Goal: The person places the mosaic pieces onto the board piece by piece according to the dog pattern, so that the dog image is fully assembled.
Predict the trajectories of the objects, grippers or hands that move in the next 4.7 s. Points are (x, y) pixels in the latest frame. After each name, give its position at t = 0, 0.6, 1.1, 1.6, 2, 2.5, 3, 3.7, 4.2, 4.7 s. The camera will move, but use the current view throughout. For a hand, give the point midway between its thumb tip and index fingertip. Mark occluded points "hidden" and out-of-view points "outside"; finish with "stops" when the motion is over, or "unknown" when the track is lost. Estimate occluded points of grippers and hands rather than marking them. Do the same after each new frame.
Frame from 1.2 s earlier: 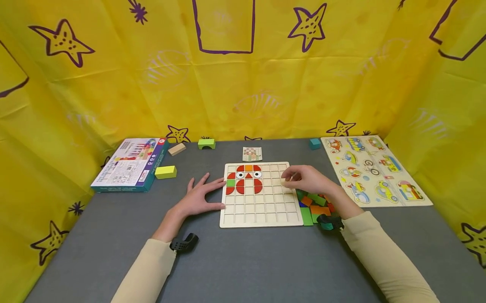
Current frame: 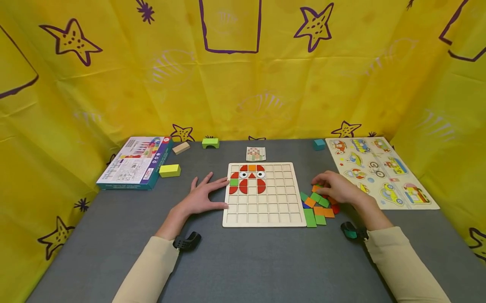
orange square tile: (316, 189) (315, 187) (281, 187) (254, 187) (252, 189) stops
green square tile: (320, 183) (320, 183) (320, 183) (320, 183) (320, 183) (320, 183) (320, 183) (319, 183) (319, 183) (296, 183)
right hand: (313, 189) (311, 185) (278, 185) (250, 184) (248, 188) (250, 186) (272, 185) (313, 183) (315, 183) (294, 182)

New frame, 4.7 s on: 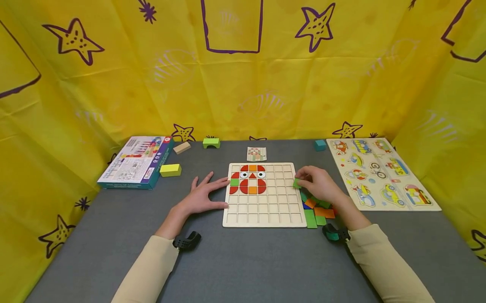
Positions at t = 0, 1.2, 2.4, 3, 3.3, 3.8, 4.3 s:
green square tile: (297, 183) (253, 199) stops
green square tile: (316, 199) (316, 199) hidden (316, 197) (316, 197) (313, 195) (281, 199)
right hand: (295, 182) (249, 198) (296, 194) (312, 197) (312, 198) (310, 193) (278, 197)

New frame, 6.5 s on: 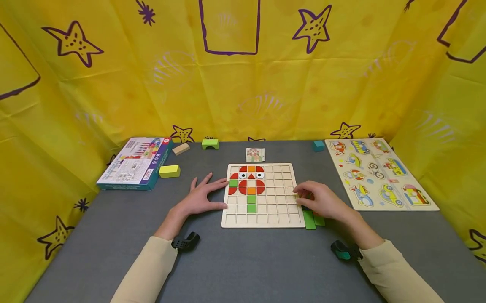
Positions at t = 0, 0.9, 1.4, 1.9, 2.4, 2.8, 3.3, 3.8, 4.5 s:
green square tile: hidden (322, 202) (322, 203) (302, 199) (263, 208) (251, 216) stops
right hand: (294, 198) (319, 203) (319, 204) (299, 198) (259, 207) (246, 215) (247, 217) (278, 204) (307, 203)

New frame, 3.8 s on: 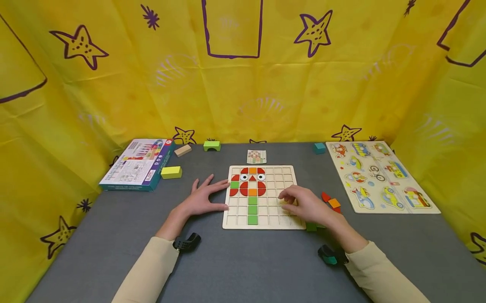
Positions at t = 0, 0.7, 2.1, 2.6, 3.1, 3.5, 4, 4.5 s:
orange square tile: (309, 205) (309, 206) (289, 198) (263, 199) stops
right hand: (279, 206) (308, 204) (285, 197) (260, 198) (258, 201) (262, 200) (299, 203) (316, 215)

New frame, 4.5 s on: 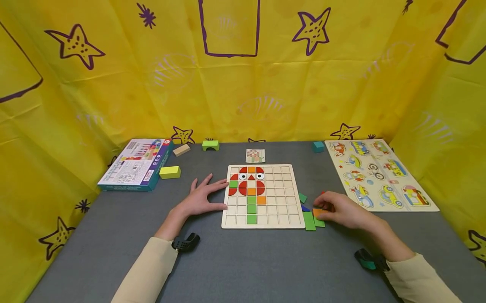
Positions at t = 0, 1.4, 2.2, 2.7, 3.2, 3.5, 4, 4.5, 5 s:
orange square tile: (317, 212) (272, 207) (261, 210) stops
right hand: (315, 214) (269, 205) (257, 209) (288, 203) (320, 199) (327, 200) (328, 203) (329, 204) (329, 199)

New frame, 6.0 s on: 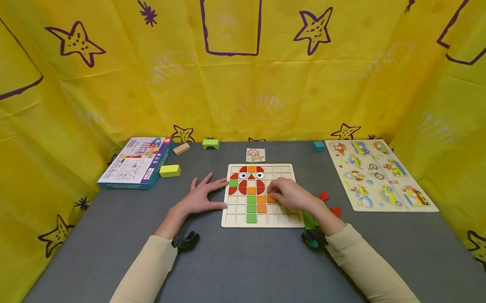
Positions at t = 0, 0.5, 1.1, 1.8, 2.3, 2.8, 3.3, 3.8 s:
orange square tile: (328, 215) (328, 215) (328, 215) (328, 216) (328, 215) (321, 208) (282, 206) (272, 208)
right hand: (267, 197) (266, 198) (286, 198) (323, 212) (323, 217) (317, 207) (279, 204) (267, 207)

